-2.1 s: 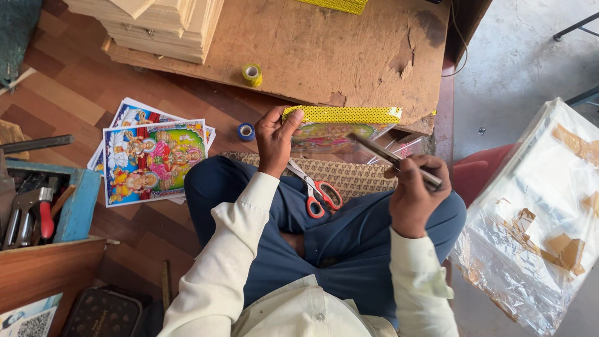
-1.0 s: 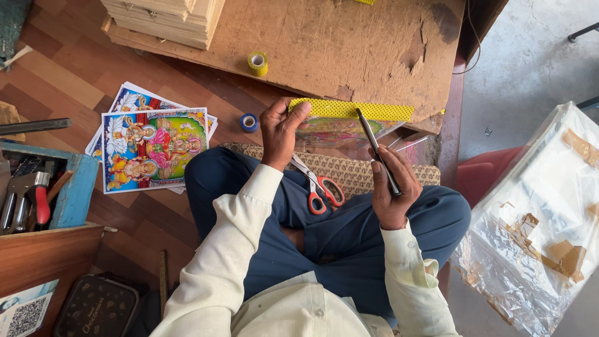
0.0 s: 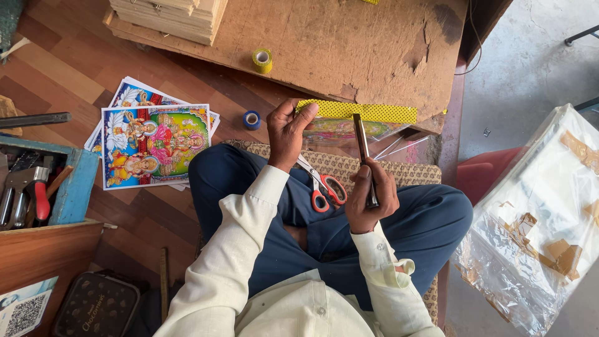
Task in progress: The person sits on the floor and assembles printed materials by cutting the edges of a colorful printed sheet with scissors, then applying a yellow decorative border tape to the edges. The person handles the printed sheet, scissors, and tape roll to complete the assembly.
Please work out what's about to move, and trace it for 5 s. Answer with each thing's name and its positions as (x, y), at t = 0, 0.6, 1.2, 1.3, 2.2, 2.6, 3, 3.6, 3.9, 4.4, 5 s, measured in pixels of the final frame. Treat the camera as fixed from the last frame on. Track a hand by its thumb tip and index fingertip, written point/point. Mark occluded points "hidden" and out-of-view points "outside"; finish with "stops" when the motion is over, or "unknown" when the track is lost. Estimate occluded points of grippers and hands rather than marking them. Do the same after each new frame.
deity picture board with yellow border tape: (350, 125) (350, 127) (353, 122) (352, 122) (346, 131) (343, 132) (344, 127) (336, 130) (333, 131) (352, 134) (360, 133)
long flat metal blade: (365, 160) (364, 153) (364, 196) (352, 195) (339, 201) stops
left hand: (312, 105)/(314, 107) (311, 108)/(313, 112) (312, 104)/(314, 106) (311, 104)/(314, 107) (318, 106)/(319, 107) (313, 101)/(315, 105) (315, 98)/(313, 110) (317, 98)/(318, 103) (312, 98)/(316, 98) (329, 130)/(325, 103) (373, 141)/(358, 115)
right hand: (369, 167)/(370, 158) (366, 154)/(367, 147) (339, 208)/(337, 201) (332, 210)/(329, 205) (343, 110)/(347, 110) (342, 107)/(344, 109) (344, 103)/(349, 107) (335, 124)/(335, 113) (338, 123)/(333, 116) (380, 115)/(396, 85) (396, 133)/(391, 129)

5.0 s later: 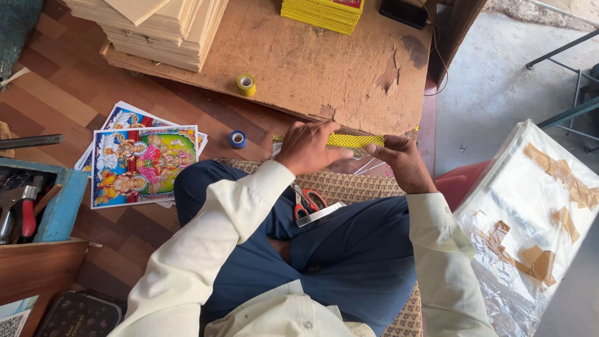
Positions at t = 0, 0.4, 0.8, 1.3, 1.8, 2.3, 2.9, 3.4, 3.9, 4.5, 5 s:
deity picture board with yellow border tape: (339, 149) (337, 148) (335, 145) (333, 155) (332, 150) (323, 137) (335, 142) (340, 136) stops
left hand: (350, 155)/(336, 132) (353, 137)/(339, 135) (350, 132)/(334, 126) (353, 124)/(335, 123) (319, 130)/(329, 123) (292, 121)/(292, 116) (331, 126)/(326, 120) (327, 126)/(335, 112) (327, 126)/(337, 113) stops
right hand: (371, 148)/(367, 145) (374, 133)/(374, 139) (374, 126)/(371, 131) (351, 144)/(351, 136) (338, 135)/(338, 129) (376, 129)/(374, 126) (383, 122)/(387, 121) (305, 166)/(317, 159) (304, 170)/(314, 158) (310, 169)/(319, 154) (306, 171)/(311, 150)

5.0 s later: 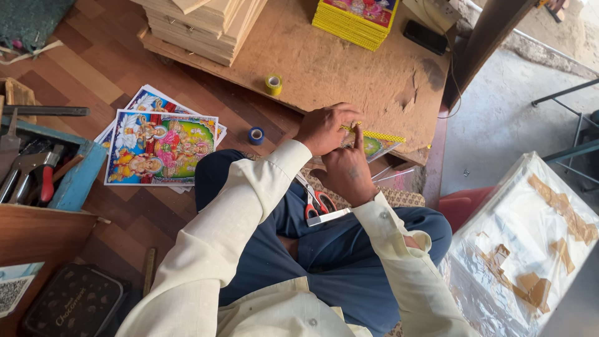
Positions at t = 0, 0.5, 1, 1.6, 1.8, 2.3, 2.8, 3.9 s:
deity picture board with yellow border tape: (356, 143) (349, 150) (346, 152) (346, 155) (348, 157) (351, 152) (342, 147) (383, 129)
left hand: (347, 130)/(362, 122) (356, 123)/(355, 118) (357, 136)/(349, 130) (351, 123)/(352, 118) (347, 134)/(355, 130) (341, 132)/(345, 118) (324, 127)/(324, 108) (316, 139)/(325, 140)
right hand: (319, 174)/(327, 154) (351, 148)/(357, 142) (357, 147)/(360, 136) (355, 145)/(356, 136) (354, 142)/(358, 133) (354, 128)/(362, 133) (389, 134)/(383, 139) (446, 139)/(433, 139)

